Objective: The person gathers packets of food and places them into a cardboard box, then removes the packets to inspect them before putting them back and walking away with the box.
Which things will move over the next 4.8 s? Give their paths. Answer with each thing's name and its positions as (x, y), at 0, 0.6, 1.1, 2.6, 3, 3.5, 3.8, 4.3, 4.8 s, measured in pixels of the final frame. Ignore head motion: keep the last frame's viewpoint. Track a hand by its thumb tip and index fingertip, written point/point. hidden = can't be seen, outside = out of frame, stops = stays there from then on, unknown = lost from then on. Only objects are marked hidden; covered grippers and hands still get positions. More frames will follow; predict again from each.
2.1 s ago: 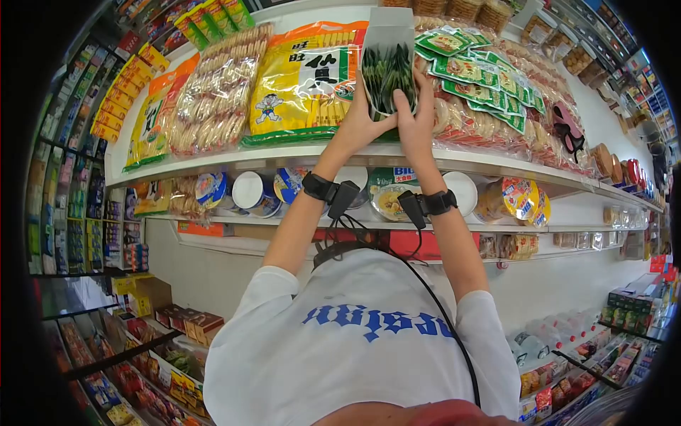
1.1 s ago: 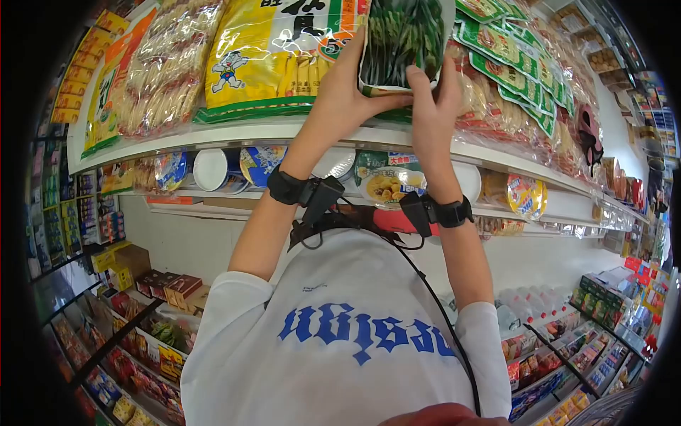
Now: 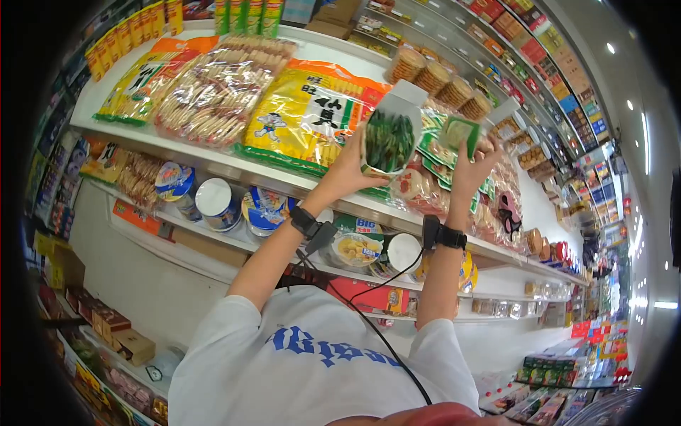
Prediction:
green and white food packet: (460, 135) (477, 181) (481, 166) (446, 149) (414, 152) (409, 142) (411, 135) (399, 139) (397, 136)
left hand: (387, 182)/(364, 122) (387, 181)/(372, 128) (389, 182)/(368, 124) (389, 175)/(392, 141) (384, 169)/(388, 145) stops
right hand: (465, 140)/(478, 133) (475, 208)/(488, 192) (483, 194)/(491, 177) (456, 142)/(447, 131) (421, 130)/(426, 134) (409, 106)/(412, 122) (415, 99)/(414, 112) (394, 110)/(399, 121) (392, 122)/(402, 116)

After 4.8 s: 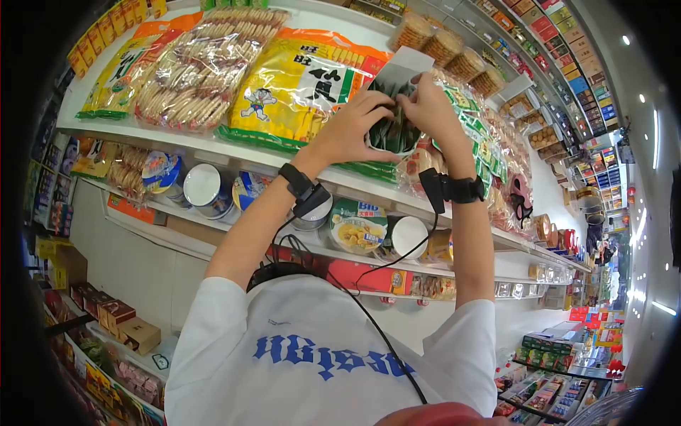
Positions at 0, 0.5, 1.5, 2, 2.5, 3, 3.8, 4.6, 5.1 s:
open white cardboard box of packets: (395, 115) (391, 128) (399, 113) (398, 114) (395, 114) (393, 114) (401, 114) stops
green and white food packet: hidden hidden hidden (473, 99) (447, 117) (445, 125) (460, 129) hidden hidden
green and white food packet: hidden hidden hidden hidden hidden hidden hidden (458, 136) (514, 187)
right hand: (398, 96)/(410, 89) (401, 108)/(405, 104) (429, 94)/(432, 91) (505, 118)/(500, 116) (463, 147)/(453, 131) (460, 152)/(451, 137) (483, 147)/(490, 134) (475, 148)/(480, 139) (504, 190)/(515, 178)

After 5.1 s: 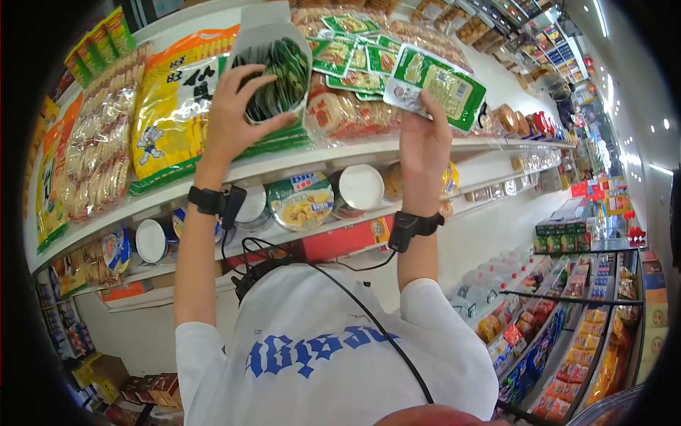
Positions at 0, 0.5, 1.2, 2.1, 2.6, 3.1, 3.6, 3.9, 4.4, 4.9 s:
green and white food packet: (436, 87) (439, 109) (388, 45) (327, 68) stops
green and white food packet: hidden hidden hidden (460, 60) (456, 93) (446, 91) (385, 73) (346, 56) (301, 53) (305, 44)
right hand: (428, 96)/(439, 77) (433, 118)/(448, 97) (394, 68)/(401, 59) (457, 76)/(469, 67) (472, 130)/(471, 103) (462, 132)/(465, 107) (398, 75)/(394, 66) (344, 66)/(369, 40) (290, 49)/(297, 28) (292, 37)/(315, 6)

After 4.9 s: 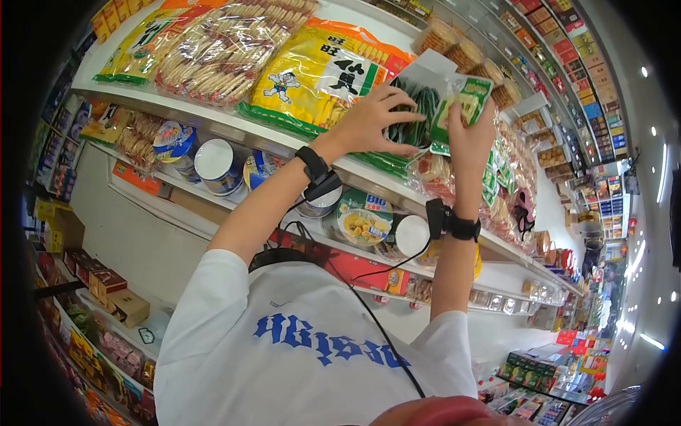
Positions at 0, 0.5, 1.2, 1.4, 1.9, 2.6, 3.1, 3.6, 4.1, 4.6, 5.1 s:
open white cardboard box of packets: (415, 109) (415, 112) (415, 109) (413, 115) (418, 113) (411, 124) (421, 113) (421, 115) (421, 113) (417, 112) (416, 110)
green and white food packet: (460, 112) (462, 103) (427, 102) (424, 108) (423, 107) hidden hidden hidden hidden hidden hidden
left hand: (412, 151)/(415, 117) (414, 149)/(417, 114) (414, 150)/(413, 114) (413, 149)/(418, 104) (416, 150)/(421, 106) (413, 148)/(423, 106) (411, 150)/(432, 115) (411, 148)/(418, 121) (414, 152)/(432, 126) (413, 151)/(423, 127) (413, 153)/(420, 130)
right hand: (456, 101)/(481, 90) (456, 97)/(479, 90) (422, 108)/(431, 102) (423, 109)/(431, 110) (418, 122)/(420, 123) (418, 113)/(421, 111) (417, 127)/(422, 133) (466, 142)/(472, 141) (454, 122)/(470, 123) (468, 135)/(485, 114) (461, 130)/(480, 104)

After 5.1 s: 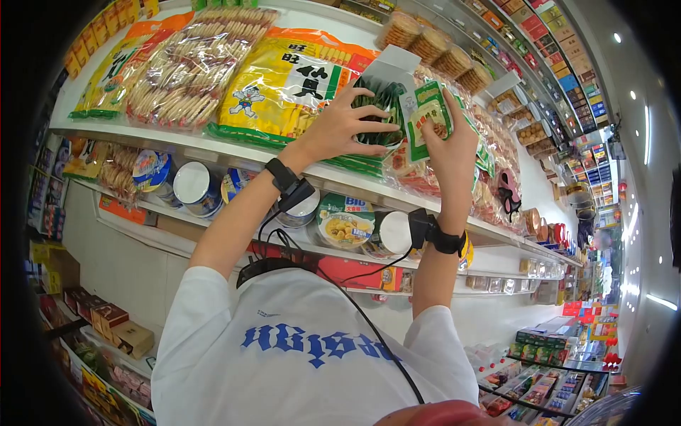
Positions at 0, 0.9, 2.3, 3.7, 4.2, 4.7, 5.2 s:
green and white food packet: (428, 120) (397, 100) (407, 103) (403, 106) (403, 112) hidden hidden
left hand: (382, 150)/(387, 126) (383, 147)/(376, 124) (387, 153)/(396, 124) (382, 148)/(395, 128) (386, 148)/(401, 131) (390, 152)/(372, 87) (386, 153)/(347, 81)
right hand: (428, 121)/(445, 91) (395, 105)/(405, 84) (406, 114)/(411, 111) (411, 104)/(414, 99) (409, 113)/(408, 103) (412, 111)/(418, 112) (426, 105)/(443, 108)

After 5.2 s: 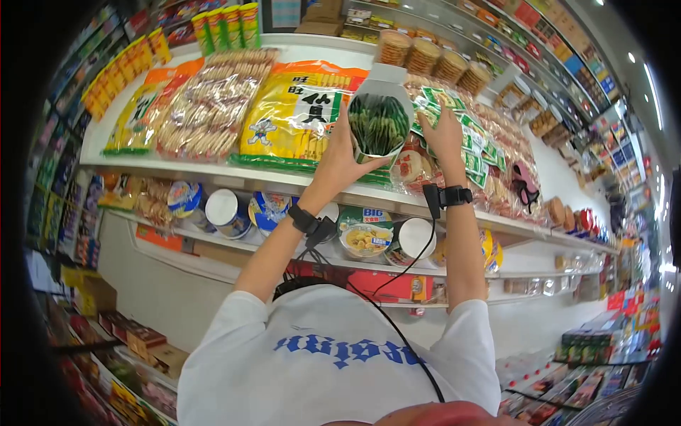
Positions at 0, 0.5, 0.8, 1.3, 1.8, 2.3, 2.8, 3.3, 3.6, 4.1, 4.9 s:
open white cardboard box of packets: (379, 121) (378, 121) (373, 121) (374, 124) (371, 129) (372, 132) (372, 124) (369, 134) (368, 131) (377, 122) (380, 121)
green and white food packet: hidden (444, 95) (408, 117) (407, 124) (384, 118) (388, 123) (385, 121) (381, 133) (381, 128) (388, 125) hidden
right hand: (421, 111)/(439, 111) (429, 100)/(442, 101) (409, 113)/(421, 98) (402, 119)/(416, 89) (382, 111)/(391, 90) (386, 113)/(397, 109) (381, 110)/(394, 110) (389, 112)/(394, 109) (390, 114)/(394, 109) (384, 117)/(391, 118) (418, 105)/(427, 110)

